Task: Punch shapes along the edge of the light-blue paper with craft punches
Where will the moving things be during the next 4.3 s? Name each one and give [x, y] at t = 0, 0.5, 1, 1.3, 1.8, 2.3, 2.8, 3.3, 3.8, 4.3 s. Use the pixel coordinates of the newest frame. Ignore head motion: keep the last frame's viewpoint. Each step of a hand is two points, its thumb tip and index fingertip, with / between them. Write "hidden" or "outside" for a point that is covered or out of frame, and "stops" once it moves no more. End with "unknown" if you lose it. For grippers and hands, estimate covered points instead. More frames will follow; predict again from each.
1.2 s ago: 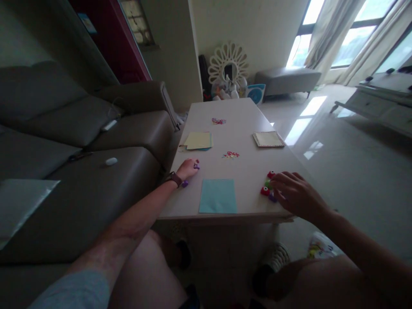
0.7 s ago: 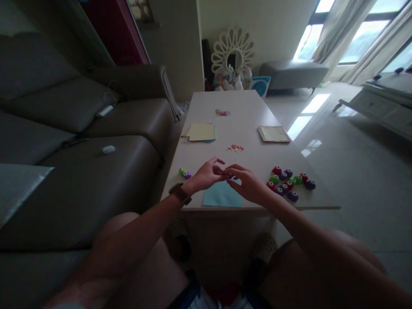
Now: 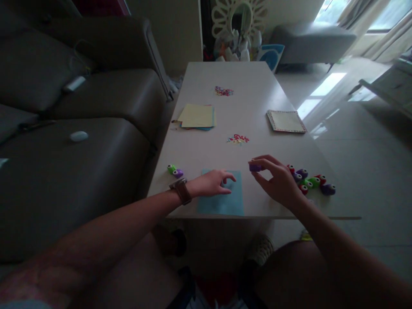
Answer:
light-blue paper sheet: [220, 194] [210, 200] [213, 203] stops
purple craft punch: [256, 167] [242, 166] [241, 174] [239, 177] [237, 180] [235, 181] [234, 183] stops
left hand: [231, 192]/[236, 183] [221, 185]/[224, 176] [220, 188]/[222, 177] [218, 186]/[221, 181] [223, 179]/[224, 179] [223, 179]/[224, 180] [225, 182]/[226, 175] [225, 202]/[224, 192] stops
right hand: [254, 170]/[249, 165] [242, 170]/[236, 168] [241, 178]/[236, 175] [240, 181]/[237, 180] [238, 184]/[235, 181] [236, 185]/[233, 183] [235, 187]/[232, 185] [232, 183]/[235, 185] stops

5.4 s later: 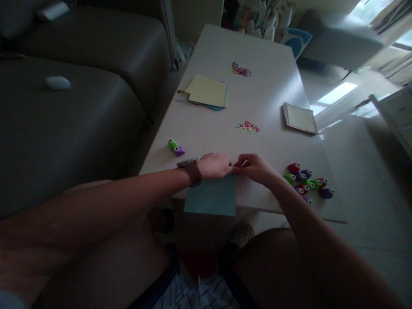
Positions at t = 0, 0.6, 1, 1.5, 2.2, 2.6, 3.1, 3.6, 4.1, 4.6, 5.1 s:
purple craft punch: [236, 171] [242, 172] [251, 164] [256, 168] [261, 163] [247, 151] [262, 139] [275, 152] [282, 168] hidden hidden
green craft punch: [173, 144] [173, 144] [173, 144] [173, 144] [173, 144] [173, 144] [173, 144] [173, 144] [173, 144] [174, 143] [183, 136]
left hand: [242, 168]/[226, 173] [241, 172]/[226, 179] [225, 197]/[227, 187] [225, 198]/[229, 194] [225, 199]/[230, 194] [225, 199]/[229, 193] [225, 200]/[230, 193] [228, 201]/[232, 192] [220, 172]/[223, 164] [175, 149]/[177, 141] [183, 137]/[183, 135]
right hand: [230, 170]/[236, 170] [238, 169]/[241, 170] [249, 165]/[246, 162] [253, 171]/[245, 167] [257, 164]/[253, 157] [243, 155]/[238, 147] [257, 140]/[261, 136] [271, 152]/[271, 149] [279, 166]/[277, 163] [273, 160]/[273, 161] [269, 160]/[269, 161]

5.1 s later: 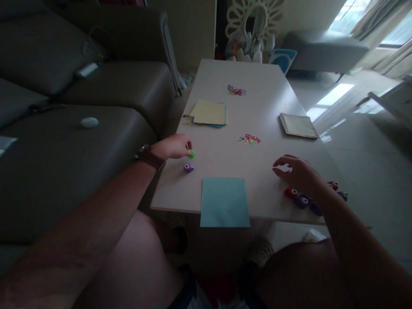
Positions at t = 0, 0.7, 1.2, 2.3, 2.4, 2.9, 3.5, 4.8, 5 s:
green craft punch: [191, 154] [250, 175] [255, 169] [252, 177] [252, 177] [251, 177] [252, 178] [248, 183] [246, 183]
left hand: [191, 155]/[191, 153] [248, 177]/[245, 176] [231, 188]/[234, 175] [233, 179]/[238, 173] [233, 178]/[238, 173] [233, 179]/[238, 173] [233, 179]/[238, 172] [236, 184]/[237, 174] [238, 193]/[235, 184]
right hand: [274, 168]/[274, 169] [246, 179]/[243, 173] [256, 171]/[249, 165] [253, 181]/[252, 178] [253, 181]/[252, 178] [252, 182]/[252, 179] [252, 182]/[253, 179] [249, 187]/[246, 183] [247, 181]/[250, 183]

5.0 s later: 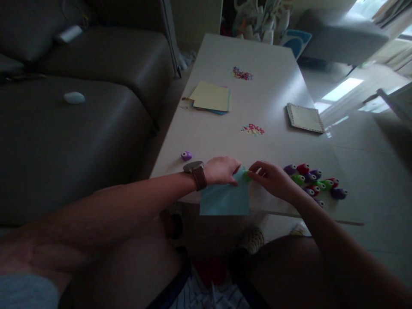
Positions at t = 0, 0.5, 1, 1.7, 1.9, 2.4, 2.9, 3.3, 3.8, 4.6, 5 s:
light-blue paper sheet: [224, 191] [223, 191] [223, 192] [226, 191] [226, 191] [229, 194] [230, 197] stops
green craft punch: [247, 175] [246, 173] [244, 174] [244, 173] [244, 172] [244, 173] [253, 172] [255, 166] [261, 170] hidden hidden
left hand: [237, 185]/[234, 176] [236, 186]/[234, 176] [235, 184]/[234, 176] [249, 171]/[235, 175] [246, 172]/[234, 175] [243, 172]/[232, 174] [243, 174]/[232, 175] [233, 189]/[231, 178] stops
right hand: [248, 173]/[250, 176] [248, 173]/[247, 175] [245, 173]/[245, 174] [242, 173]/[246, 174] [241, 172]/[246, 174] [240, 172]/[247, 173] [251, 170]/[252, 171] [257, 172]/[251, 166] [260, 175]/[252, 170] [255, 170]/[248, 163] [263, 160]/[258, 150]

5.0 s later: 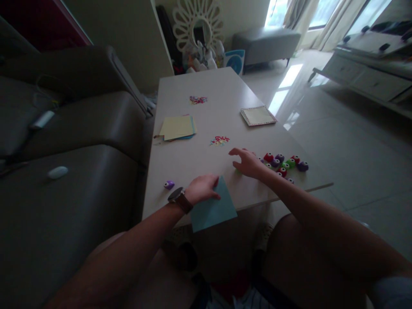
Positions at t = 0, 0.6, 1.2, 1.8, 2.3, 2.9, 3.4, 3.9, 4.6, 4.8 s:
green craft punch: hidden [240, 170] [246, 165] hidden hidden [250, 165] stops
purple craft punch: [169, 185] [169, 185] [169, 185] [167, 187] [181, 172] [216, 180] [228, 182] [233, 172] [228, 175] [227, 176]
left hand: [219, 196]/[216, 188] [219, 197]/[216, 189] [219, 197]/[215, 189] [175, 186]/[176, 176] [180, 179]/[186, 171] [221, 184]/[219, 167] [226, 186]/[224, 164] [214, 188]/[212, 175] [212, 179]/[213, 175] [213, 178]/[214, 171]
right hand: [235, 163]/[228, 156] [249, 151]/[245, 150] [248, 168]/[243, 170] [245, 170]/[239, 170] [241, 175]/[234, 174] [221, 189]/[208, 182] [229, 186]/[225, 181] [238, 175]/[233, 174] [232, 178]/[228, 176] [230, 179]/[227, 177]

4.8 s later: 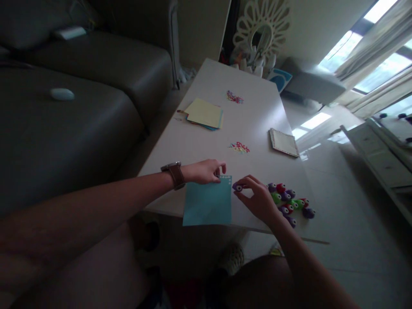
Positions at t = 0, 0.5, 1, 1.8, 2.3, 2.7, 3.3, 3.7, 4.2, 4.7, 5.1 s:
light-blue paper sheet: [208, 200] [207, 201] [203, 203] [202, 205] [202, 205] [201, 206] [201, 205] stops
purple craft punch: [238, 188] [236, 188] [232, 192] [229, 193] [226, 192] [227, 191] [225, 192] [226, 191] [238, 183] [252, 184] hidden
left hand: [221, 183]/[224, 176] [220, 183]/[225, 176] [219, 186]/[225, 178] [218, 196]/[217, 190] [218, 196]/[218, 190] [231, 195]/[219, 190] [231, 189]/[219, 189] [225, 187]/[218, 187] [222, 193]/[216, 189] [214, 202]/[217, 188] [215, 202]/[218, 189]
right hand: [237, 192]/[235, 189] [235, 192]/[234, 189] [231, 196]/[230, 193] [231, 192]/[230, 194] [228, 190]/[225, 191] [228, 189]/[225, 190] [226, 189]/[226, 191] [221, 187]/[228, 191] [239, 181]/[238, 183] [251, 183]/[249, 182] [252, 187]/[245, 179]

